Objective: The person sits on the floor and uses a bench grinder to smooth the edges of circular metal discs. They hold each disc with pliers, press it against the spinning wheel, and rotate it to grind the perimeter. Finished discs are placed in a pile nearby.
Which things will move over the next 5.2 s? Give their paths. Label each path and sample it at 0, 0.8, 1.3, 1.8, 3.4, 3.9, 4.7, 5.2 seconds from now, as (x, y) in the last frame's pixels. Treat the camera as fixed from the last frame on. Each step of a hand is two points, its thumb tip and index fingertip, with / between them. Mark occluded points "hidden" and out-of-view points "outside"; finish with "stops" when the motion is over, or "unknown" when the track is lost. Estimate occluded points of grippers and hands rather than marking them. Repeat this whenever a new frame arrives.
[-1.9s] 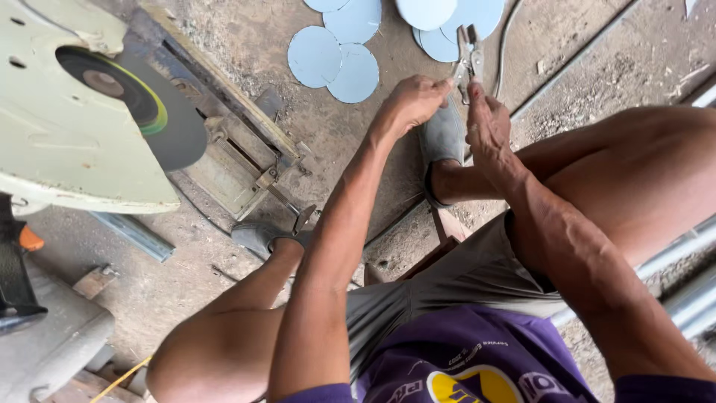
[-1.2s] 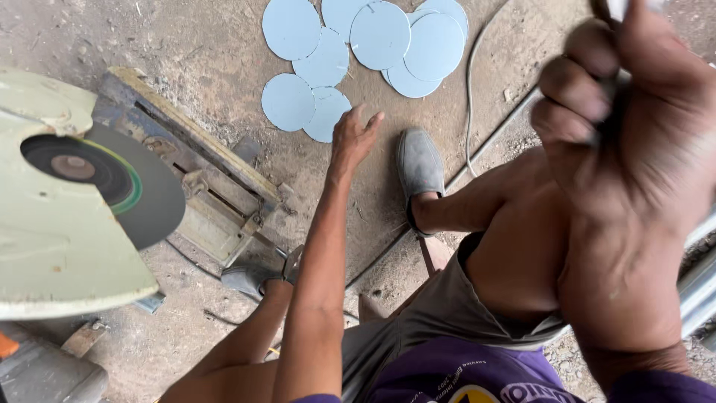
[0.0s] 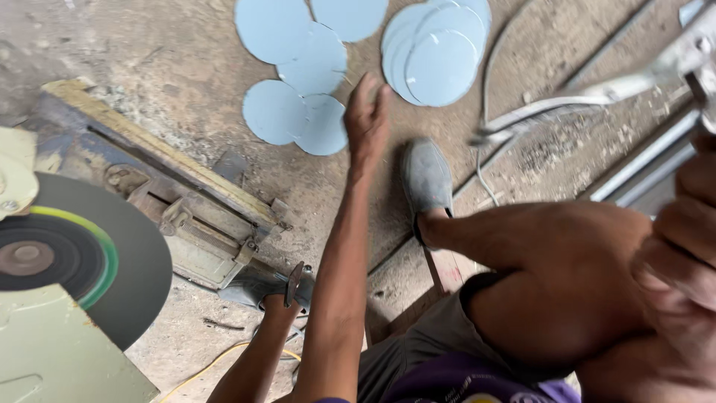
light blue metal disc: (274, 111) (274, 111) (274, 111) (274, 111) (274, 111) (244, 81) (282, 238) outside
left hand: (382, 89)/(370, 71) (323, 329)/(302, 300) (338, 369)/(310, 337) (323, 340)/(294, 309) (271, 134)/(227, 116) (265, 107)/(208, 49) (223, 270)/(235, 259) outside

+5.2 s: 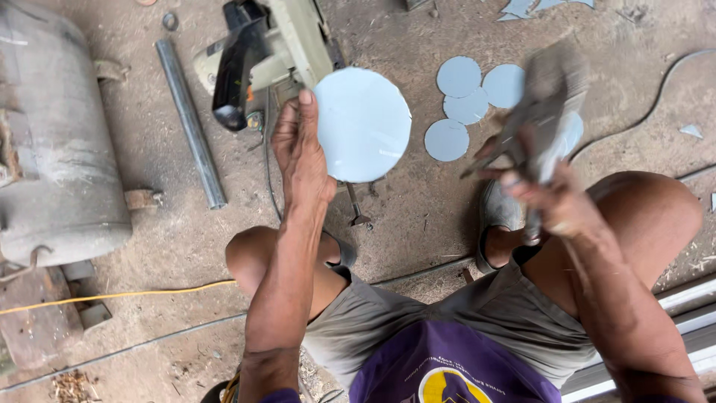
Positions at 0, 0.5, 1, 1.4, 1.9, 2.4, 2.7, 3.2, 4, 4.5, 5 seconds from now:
metal locking pliers: (543, 129) (418, 194) (412, 197) (406, 201) (401, 203) (387, 209) (392, 200) (388, 198) (386, 202) (422, 147) (624, 163)
light blue metal disc: (357, 124) (355, 138) (358, 151) (371, 159) (364, 168) (319, 179) (319, 176) (319, 172) (310, 172) (363, 88) hidden
left hand: (305, 98)/(321, 105) (286, 110)/(304, 120) (295, 122)/(312, 133) (316, 128)/(332, 141) (320, 131)/(329, 146) (309, 141)/(309, 162) (313, 139)/(314, 157) (309, 128)/(313, 154) (280, 156)/(303, 144) (257, 153)/(276, 153) (270, 150)/(270, 158)
right hand: (509, 188)/(501, 131) (418, 227)/(406, 182) (414, 233)/(398, 185) (408, 236)/(394, 186) (404, 236)/(392, 191) (399, 238)/(390, 193) (409, 227)/(400, 184) (406, 221)/(420, 202) (414, 225)/(423, 199) (426, 176)/(433, 171) (644, 121)/(629, 123)

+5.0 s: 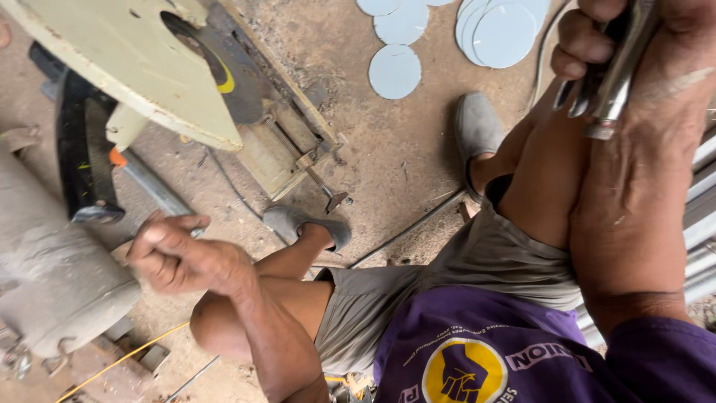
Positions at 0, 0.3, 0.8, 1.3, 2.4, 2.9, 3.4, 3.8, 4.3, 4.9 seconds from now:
metal locking pliers: (615, 62) (568, 49) (583, 12) outside (505, 2) (393, 70) (353, 76) (362, 96) (337, 101) (286, 103)
light blue metal disc: hidden hidden hidden hidden outside outside (314, 23) (310, 30) (305, 37) (269, 51)
left hand: (157, 231)/(171, 228) (269, 185)/(271, 182) (6, 144)/(44, 151) (42, 84)/(103, 116) (61, 99)/(109, 113) (70, 110)/(110, 125) (64, 121)/(104, 132) (57, 127)/(100, 139) (85, 113)/(109, 134) (99, 112)/(97, 124)
right hand: outside (581, 7)/outside outside outside (476, 29)/(455, 5) (382, 108)/(375, 76) (342, 110)/(354, 93) (346, 115)/(363, 98) (332, 137)/(351, 128) (288, 134)/(298, 119)

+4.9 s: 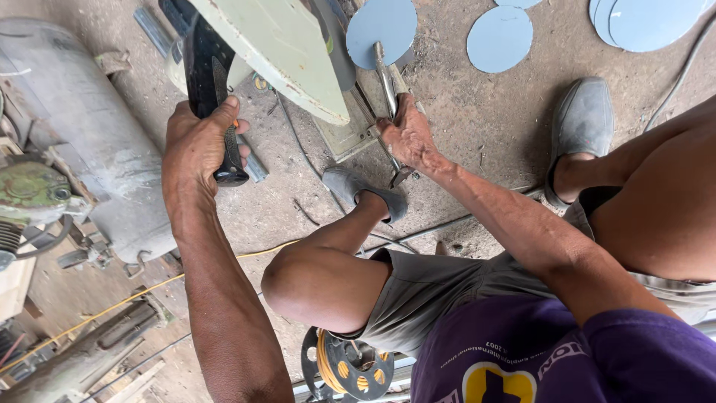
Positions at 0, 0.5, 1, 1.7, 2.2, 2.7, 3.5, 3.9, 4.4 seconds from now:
metal locking pliers: (387, 90) (381, 86) (414, 74) (384, 65) (407, 63) (432, 55) (371, 98) (369, 97) (390, 92)
light blue metal disc: (381, 32) (375, 30) (376, 32) (364, 15) (370, 26) (376, 35) stops
right hand: (382, 122)/(394, 108) (376, 124)/(384, 110) (419, 110)/(419, 92) (395, 104)/(393, 84) (418, 103)/(411, 75) (444, 88)/(443, 68) (382, 108)/(375, 129) (356, 133)/(371, 124) (394, 124)/(397, 118)

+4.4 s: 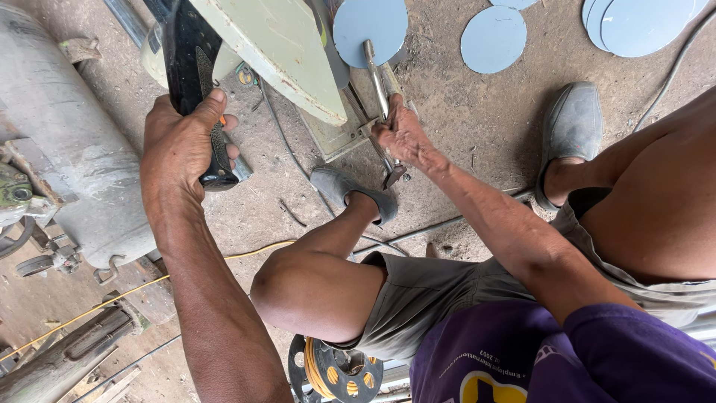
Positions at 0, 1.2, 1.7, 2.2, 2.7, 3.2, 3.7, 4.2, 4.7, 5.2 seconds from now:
metal locking pliers: (379, 92) (427, 74) (420, 36) (423, 36) (429, 20) (397, 3) (400, 9) (421, 1) (434, 6) (423, 9)
right hand: (382, 125)/(386, 119) (433, 106)/(435, 96) (441, 60)/(437, 46) (447, 56)/(435, 42) (458, 40)/(445, 26) (456, 16)/(455, 8) (448, 17)/(455, 15) (450, 10)/(464, 13) (465, 27)/(473, 22) (450, 14)/(443, 8)

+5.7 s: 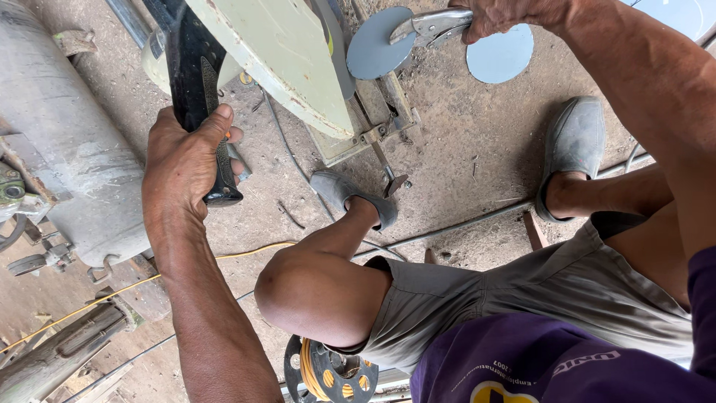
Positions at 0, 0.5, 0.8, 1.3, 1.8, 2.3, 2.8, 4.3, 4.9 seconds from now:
metal locking pliers: (436, 25) (446, 21) (424, 58) (380, 95) (404, 108) (375, 114) (369, 116) (382, 94) (395, 99)
light blue metal disc: (381, 43) (384, 38) outside (370, 20) (380, 37) (379, 40) (385, 43) (379, 25) (379, 35)
right hand: (475, 27)/(472, 27) (478, 34)/(472, 25) (414, 84)/(419, 59) (368, 108)/(379, 97) (393, 128)/(396, 109) (367, 131)/(373, 124) (360, 130)/(370, 127) (361, 136)/(381, 126) (385, 145)/(400, 131)

